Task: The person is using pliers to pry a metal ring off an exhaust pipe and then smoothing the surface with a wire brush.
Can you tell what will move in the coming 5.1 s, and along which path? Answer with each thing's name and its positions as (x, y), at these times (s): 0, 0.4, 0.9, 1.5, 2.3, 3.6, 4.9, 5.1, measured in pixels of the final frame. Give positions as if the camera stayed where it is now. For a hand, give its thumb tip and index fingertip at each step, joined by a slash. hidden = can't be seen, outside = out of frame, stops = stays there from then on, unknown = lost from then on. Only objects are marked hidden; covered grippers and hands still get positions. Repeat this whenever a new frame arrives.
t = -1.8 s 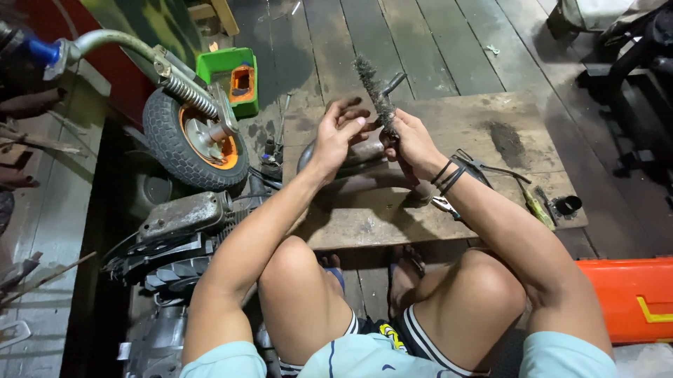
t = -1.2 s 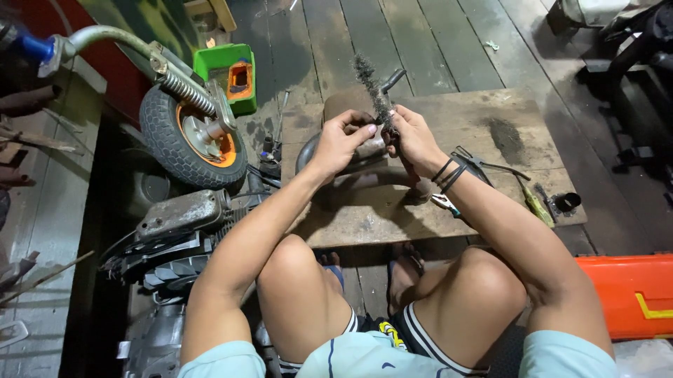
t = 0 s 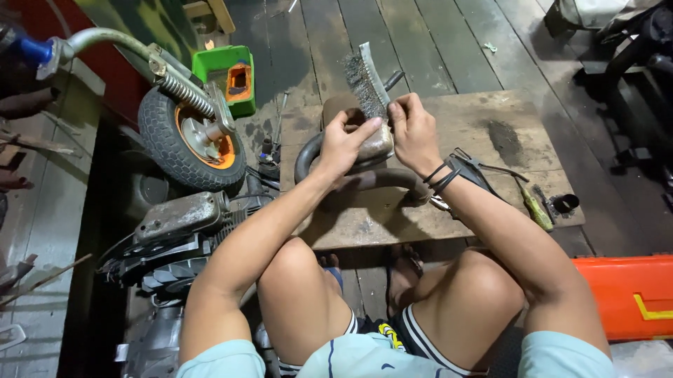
wire brush: (379, 94) (376, 98) (377, 101) (375, 109) (376, 117) (384, 118) (383, 128) (383, 129)
left hand: (385, 123)/(371, 116) (371, 122)/(365, 118) (366, 122)/(362, 121) (355, 116)/(348, 111) (354, 106)/(339, 104) (354, 119)/(343, 113) (344, 128)/(339, 123) (345, 130)/(339, 125)
right hand: (397, 103)/(394, 108) (394, 106)/(393, 109) (380, 118)/(381, 113) (381, 120)/(385, 111) (380, 125)/(382, 105) (389, 130)/(395, 103) (385, 135)/(394, 131) (385, 136)/(398, 131)

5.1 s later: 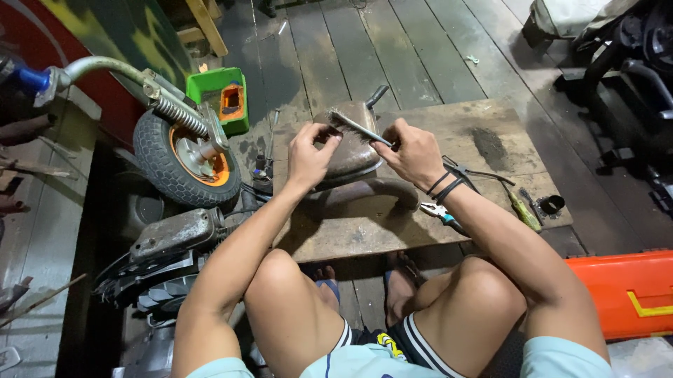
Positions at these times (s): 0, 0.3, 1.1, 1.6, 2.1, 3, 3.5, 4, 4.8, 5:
wire brush: (375, 136) (375, 138) (378, 135) (378, 135) (378, 135) (386, 137) (395, 144) (409, 149) (415, 145) (427, 139)
left hand: (338, 139)/(333, 135) (336, 139)/(332, 135) (341, 138)/(335, 135) (341, 139)/(334, 134) (343, 140)/(336, 134) (346, 193)/(340, 179) (344, 199)/(335, 189) (341, 200)/(330, 190) stops
right hand: (377, 143)/(390, 138) (377, 145)/(387, 140) (376, 143)/(390, 139) (378, 142)/(385, 137) (377, 143)/(386, 137) (388, 146)/(395, 143) (399, 152)/(404, 147) (412, 156)/(420, 153) (421, 145)/(427, 143) (433, 139)/(437, 136)

